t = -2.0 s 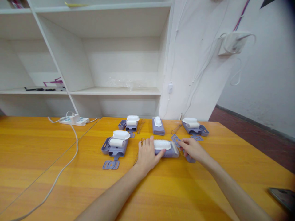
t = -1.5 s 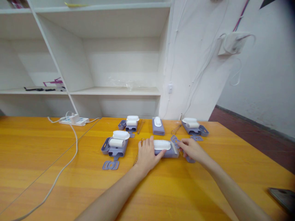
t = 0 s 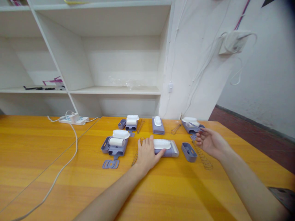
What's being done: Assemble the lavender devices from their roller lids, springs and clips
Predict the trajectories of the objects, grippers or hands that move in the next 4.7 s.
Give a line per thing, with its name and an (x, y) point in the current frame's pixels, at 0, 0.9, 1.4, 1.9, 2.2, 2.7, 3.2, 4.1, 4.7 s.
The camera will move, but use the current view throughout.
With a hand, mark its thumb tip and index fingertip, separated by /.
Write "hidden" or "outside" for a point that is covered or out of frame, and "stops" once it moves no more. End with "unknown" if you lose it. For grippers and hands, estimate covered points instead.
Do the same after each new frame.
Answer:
flat lavender clip plate: (195, 127) (194, 128) (192, 131) (190, 133) (190, 140) (190, 140) (190, 140) (186, 128) (166, 138)
metal coil spring: (203, 156) (203, 157) (203, 157) (203, 157) (204, 159) (204, 159) (203, 160) (196, 149) (169, 158)
metal coil spring: (137, 153) (136, 154) (135, 152) (131, 149) stops
left hand: (164, 149)/(154, 137) (163, 149)/(154, 137) (163, 149)/(153, 137) (163, 149)/(153, 137) (163, 149)/(153, 138) (163, 149)/(154, 138) (163, 149)/(154, 138) (164, 148)/(154, 137) (162, 153)/(167, 149)
right hand: (200, 130)/(200, 133) (197, 131)/(198, 133) (195, 132)/(195, 134) (193, 134)/(192, 136) (192, 138)/(192, 144) (192, 139)/(191, 144) (192, 140)/(191, 143) (191, 129)/(189, 132) (172, 140)/(169, 143)

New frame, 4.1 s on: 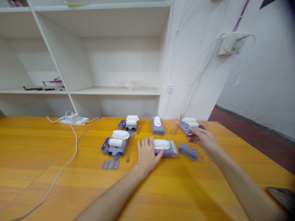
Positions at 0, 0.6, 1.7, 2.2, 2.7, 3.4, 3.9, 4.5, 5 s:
lavender device body with white lid: (161, 148) (161, 148) (161, 148) (161, 148) (161, 148) (161, 148) (161, 148) (161, 148) (162, 138)
flat lavender clip plate: (186, 128) (166, 138) (168, 145) (169, 141) (167, 142) (168, 141) (156, 143) (146, 131) (155, 138)
metal coil spring: (196, 149) (169, 158) (171, 157) (167, 155) (166, 152) (165, 153) (166, 151) (168, 134) (172, 134)
left hand: (163, 149)/(154, 137) (162, 153)/(166, 149) (165, 158)/(170, 148) (164, 157)/(167, 143) (163, 152)/(166, 142) (161, 152)/(166, 147) (149, 143)/(151, 143) (142, 128)/(143, 133) (150, 132)/(152, 137)
right hand: (190, 129)/(188, 133) (172, 140)/(168, 143) (168, 145)/(166, 151) (166, 147)/(165, 153) (167, 142)/(164, 151) (165, 146)/(162, 150) (171, 141)/(164, 148) (165, 148)/(162, 146) (163, 145)/(162, 144)

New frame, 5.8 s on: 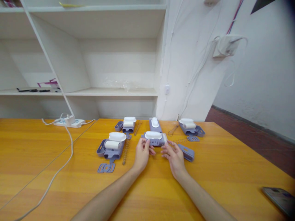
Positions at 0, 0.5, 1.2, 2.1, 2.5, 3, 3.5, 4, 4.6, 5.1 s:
flat lavender clip plate: (154, 142) (158, 148) (159, 148) (157, 150) (158, 151) (160, 153) (157, 150) (156, 149) (157, 152) (158, 154)
metal coil spring: (177, 142) (175, 153) (175, 144) (177, 143) (177, 144) (176, 144) (172, 150) (170, 151) (168, 149) (165, 151)
left hand: (150, 140)/(148, 143) (157, 146)/(157, 143) (160, 149)/(160, 143) (159, 150)/(159, 144) (157, 146)/(157, 144) (161, 151)/(160, 144) (158, 148)/(157, 141) (160, 152)/(157, 140) (159, 152)/(160, 142) (159, 153)/(160, 143)
right hand: (167, 144)/(168, 142) (160, 150)/(164, 149) (161, 148)/(163, 146) (161, 150)/(163, 147) (161, 148)/(164, 149) (161, 148)/(163, 147) (160, 150)/(160, 145) (159, 150)/(160, 147) (160, 154)/(159, 147) (160, 153)/(159, 148)

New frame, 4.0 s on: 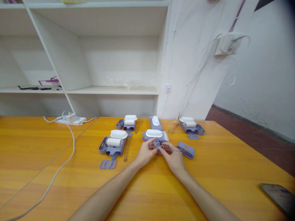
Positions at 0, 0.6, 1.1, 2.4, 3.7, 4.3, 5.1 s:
metal coil spring: (171, 149) (169, 146) (166, 148) (167, 138) (166, 154) (164, 143) (163, 141)
right hand: (161, 147)/(162, 144) (161, 151)/(160, 145) (161, 150)/(160, 145) (161, 149)/(163, 150) (160, 150)/(162, 152) stops

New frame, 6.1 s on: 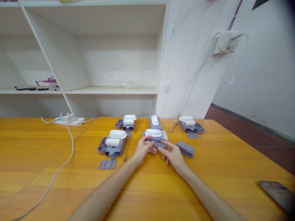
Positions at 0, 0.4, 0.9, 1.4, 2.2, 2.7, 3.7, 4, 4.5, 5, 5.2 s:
flat lavender clip plate: (158, 144) (157, 145) (159, 146) (159, 147) (159, 147) (159, 147) (161, 149) (175, 143) (172, 145) (168, 146) (167, 146)
metal coil spring: (159, 131) (167, 134) (168, 136) (167, 135) (164, 134) (163, 137) (166, 148) (188, 141) (186, 143) (173, 161) (183, 141)
left hand: (155, 142)/(152, 138) (156, 143)/(154, 141) (156, 143)/(156, 140) (155, 143)/(156, 142) (155, 143)/(157, 142) (155, 143)/(157, 142) (157, 143)/(156, 143) (155, 141)/(156, 143) (156, 142)/(157, 144) (151, 139)/(149, 138) (152, 142)/(147, 132)
right hand: (159, 147)/(160, 142) (160, 145)/(161, 141) (160, 148)/(160, 142) (159, 150)/(160, 146) (159, 150)/(160, 145) (159, 149)/(161, 145) (158, 151)/(157, 145) (170, 141)/(174, 139) (168, 144)/(170, 141) (166, 147)/(165, 139) (165, 147)/(164, 142)

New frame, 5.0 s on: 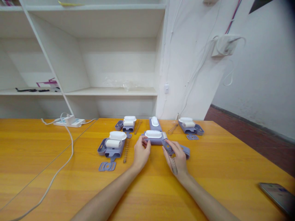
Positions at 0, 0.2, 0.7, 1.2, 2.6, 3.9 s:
lavender device body with white lid: (155, 138) (155, 137) (156, 139) (158, 143) stops
flat lavender clip plate: (168, 147) (167, 147) (167, 148) (168, 148) (167, 125) (196, 141)
metal coil spring: (172, 163) (183, 143) (179, 140) (179, 145) (158, 136) (184, 139)
lavender oblong end cap: (184, 151) (184, 151) (184, 151) (184, 151) (178, 149) (166, 159)
left hand: (151, 141)/(149, 139) (151, 144)/(147, 133) (153, 146)/(150, 138) (160, 151)/(155, 144) (151, 146)/(152, 144) (164, 165)/(166, 148)
right hand: (166, 148)/(165, 141) (165, 148)/(164, 144) (165, 148)/(165, 145) (165, 147)/(165, 140) (172, 147)/(174, 137) (168, 146)/(174, 136)

